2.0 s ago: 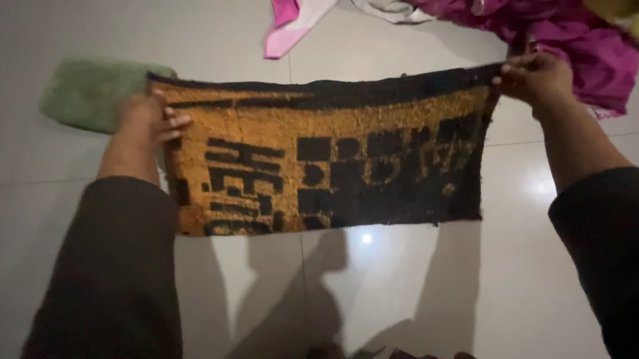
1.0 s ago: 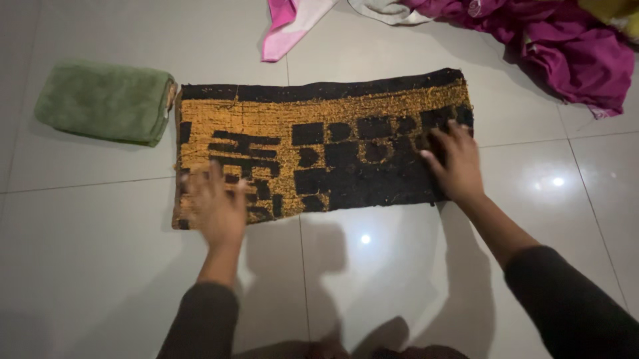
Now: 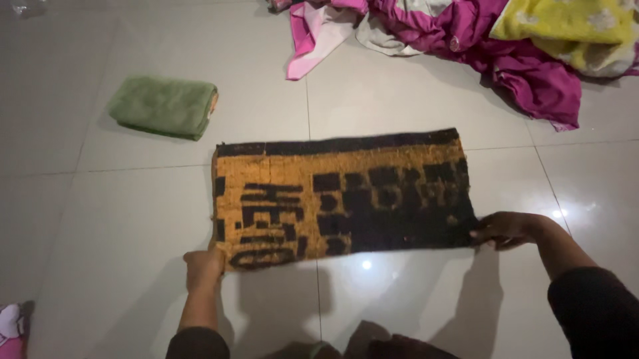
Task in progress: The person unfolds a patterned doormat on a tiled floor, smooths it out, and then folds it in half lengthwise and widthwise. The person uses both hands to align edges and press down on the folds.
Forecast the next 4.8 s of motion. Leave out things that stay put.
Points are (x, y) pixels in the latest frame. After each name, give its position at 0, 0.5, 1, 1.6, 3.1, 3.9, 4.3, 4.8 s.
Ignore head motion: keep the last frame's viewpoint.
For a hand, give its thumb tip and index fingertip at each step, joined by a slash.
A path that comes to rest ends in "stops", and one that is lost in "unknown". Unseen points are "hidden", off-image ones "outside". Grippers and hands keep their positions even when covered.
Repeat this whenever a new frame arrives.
orange and black patterned doormat: (342, 197) (337, 205) (343, 209) (335, 198) (351, 198) (342, 202) (342, 207) (334, 208)
left hand: (220, 248)/(195, 262) (310, 236)/(314, 221) (414, 244)/(424, 235) (459, 220)/(465, 221) (312, 214)/(290, 196) (275, 225)/(255, 206) (269, 201)/(247, 181) (316, 222)/(294, 195)
right hand: (471, 234)/(478, 239) (448, 169)/(459, 170) (446, 153)/(456, 154) (438, 145)/(443, 149) (369, 225)/(371, 188) (365, 207)/(372, 173) (345, 178)/(354, 153) (372, 223)/(380, 192)

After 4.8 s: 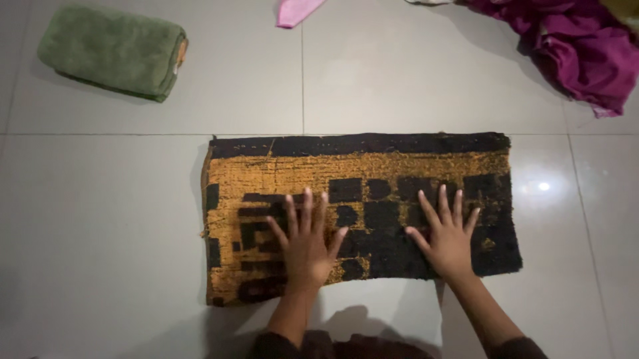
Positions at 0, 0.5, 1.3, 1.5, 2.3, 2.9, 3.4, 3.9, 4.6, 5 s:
orange and black patterned doormat: (361, 210) (358, 215) (334, 218) (327, 218) (323, 217) (315, 222) (307, 223) (307, 224) (313, 221) (321, 217)
left hand: (341, 228)/(314, 193) (385, 254)/(367, 216) (343, 213)/(365, 219) (367, 233)/(362, 222) (361, 255)/(348, 228) (335, 272)/(320, 257) (325, 275)/(314, 269) (331, 298)/(321, 298) (327, 289)/(322, 293) (342, 286)/(331, 289)
right hand: (406, 229)/(420, 193) (490, 220)/(520, 207) (375, 255)/(369, 208) (380, 243)/(371, 215) (368, 163)/(373, 124) (315, 174)/(326, 144) (315, 174)/(324, 148) (303, 158)/(320, 151) (330, 140)/(340, 145) (392, 149)/(410, 140)

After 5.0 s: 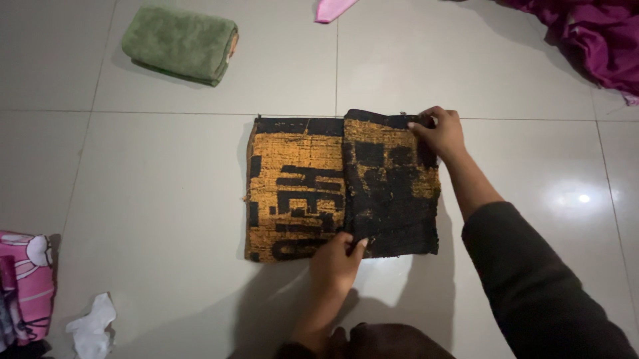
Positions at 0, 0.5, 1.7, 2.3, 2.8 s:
orange and black patterned doormat: (343, 186) (344, 186) (369, 187) (362, 179) (363, 179)
left hand: (363, 243)/(352, 248) (357, 234)/(344, 237) (436, 135)/(433, 134) (453, 139)/(456, 113) (453, 130)/(446, 122)
right hand: (410, 128)/(426, 120) (414, 133)/(426, 126) (451, 239)/(454, 234) (449, 238)/(458, 235) (452, 239)/(462, 235)

